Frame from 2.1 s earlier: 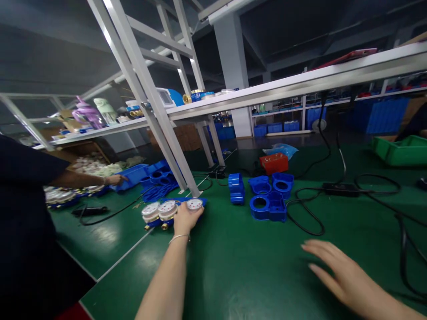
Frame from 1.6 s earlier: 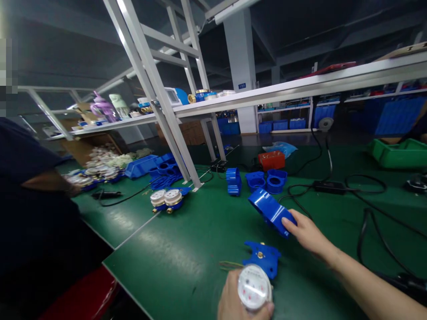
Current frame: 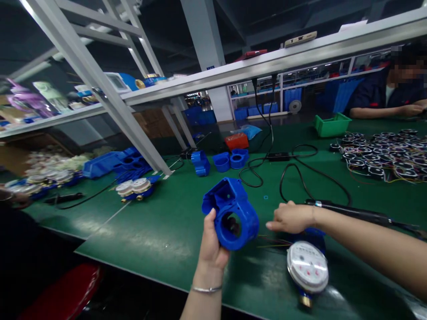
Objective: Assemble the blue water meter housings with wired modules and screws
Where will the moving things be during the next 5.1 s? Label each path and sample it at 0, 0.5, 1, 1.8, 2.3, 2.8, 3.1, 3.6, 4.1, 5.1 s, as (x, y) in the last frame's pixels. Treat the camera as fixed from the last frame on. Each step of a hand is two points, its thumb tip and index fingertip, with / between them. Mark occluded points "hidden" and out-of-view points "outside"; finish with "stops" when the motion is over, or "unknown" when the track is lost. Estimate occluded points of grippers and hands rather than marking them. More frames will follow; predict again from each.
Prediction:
blue plastic meter housing: (230, 212) (245, 199) (275, 196) (278, 208) (277, 208) (276, 206) (276, 206) (277, 207) (282, 211) (284, 214)
left hand: (217, 212)/(226, 207) (228, 198)/(242, 194) (255, 193)/(270, 191) (259, 201)/(279, 202) (258, 201)/(276, 202) (257, 201)/(277, 202) (256, 201)/(276, 201) (257, 201)/(278, 201) (264, 202)/(281, 205) (266, 201)/(268, 197)
right hand: (268, 226)/(282, 230) (279, 232)/(286, 243) (284, 224)/(293, 237) (281, 222)/(280, 226) (284, 222)/(287, 231) (284, 224)/(286, 233) (284, 226)/(287, 237) (281, 226)/(282, 234) (287, 220)/(284, 228) (295, 199)/(305, 188)

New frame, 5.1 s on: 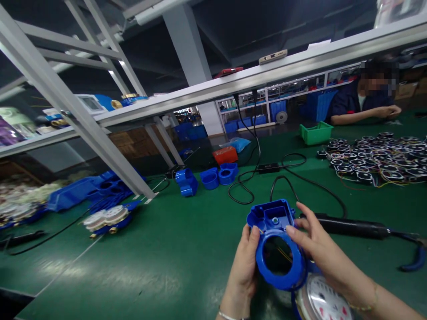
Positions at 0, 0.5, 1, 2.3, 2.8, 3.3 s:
blue plastic meter housing: (277, 244) (286, 249) (290, 261) (300, 251) (298, 243) (305, 259)
left hand: (257, 226)/(260, 220) (254, 230)/(257, 222) (278, 235)/(274, 244) (265, 250)/(272, 243) (283, 250)/(282, 231) (282, 252)/(281, 235)
right hand: (288, 223)/(299, 205) (293, 221)/(293, 211) (298, 232)/(300, 216) (322, 249)/(322, 244) unknown

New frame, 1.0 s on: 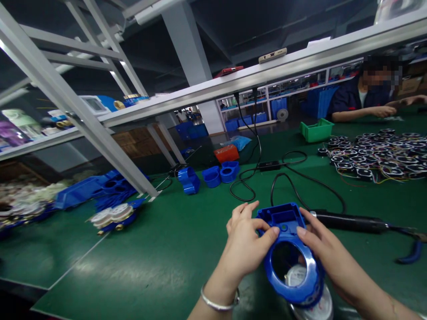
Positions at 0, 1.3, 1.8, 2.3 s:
blue plastic meter housing: (289, 252) (298, 243) (297, 236) (304, 251)
left hand: (278, 229)/(274, 237) (265, 243)/(272, 236) (282, 243)/(282, 225) (281, 245)/(281, 230)
right hand: (297, 225)/(299, 211) (320, 242)/(320, 238) unknown

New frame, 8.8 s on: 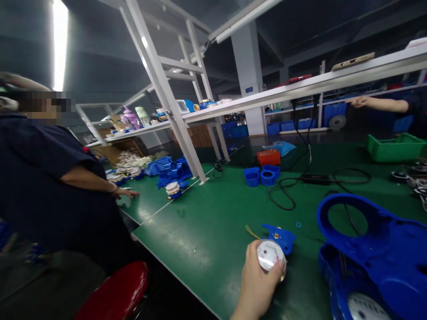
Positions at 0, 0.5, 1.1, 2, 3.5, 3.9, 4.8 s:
water meter with white dial and wires: (272, 254) (285, 289) stops
blue plastic meter housing: hidden (336, 231) (252, 231) (211, 241) (237, 236) (240, 238) (271, 263)
left hand: (279, 260)/(266, 244) (250, 267)/(257, 262) (204, 238)/(239, 241) (218, 254)/(234, 243) (238, 250)/(249, 245) (236, 246)/(250, 245) (260, 250)/(259, 231)

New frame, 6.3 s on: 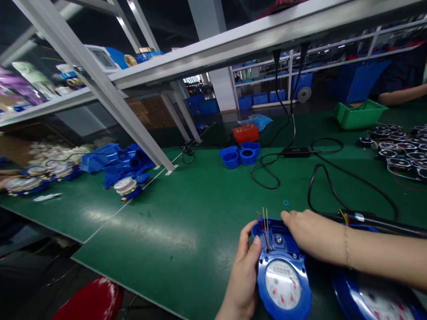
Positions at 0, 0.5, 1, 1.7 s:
blue plastic meter housing: (281, 265) (279, 255) stops
left hand: (258, 237)/(257, 225) (259, 235)/(256, 223) (256, 243)/(254, 228) (257, 248)/(254, 228)
right hand: (296, 226)/(288, 228) (298, 227)/(289, 230) (277, 223)/(286, 227) (275, 222)/(284, 227)

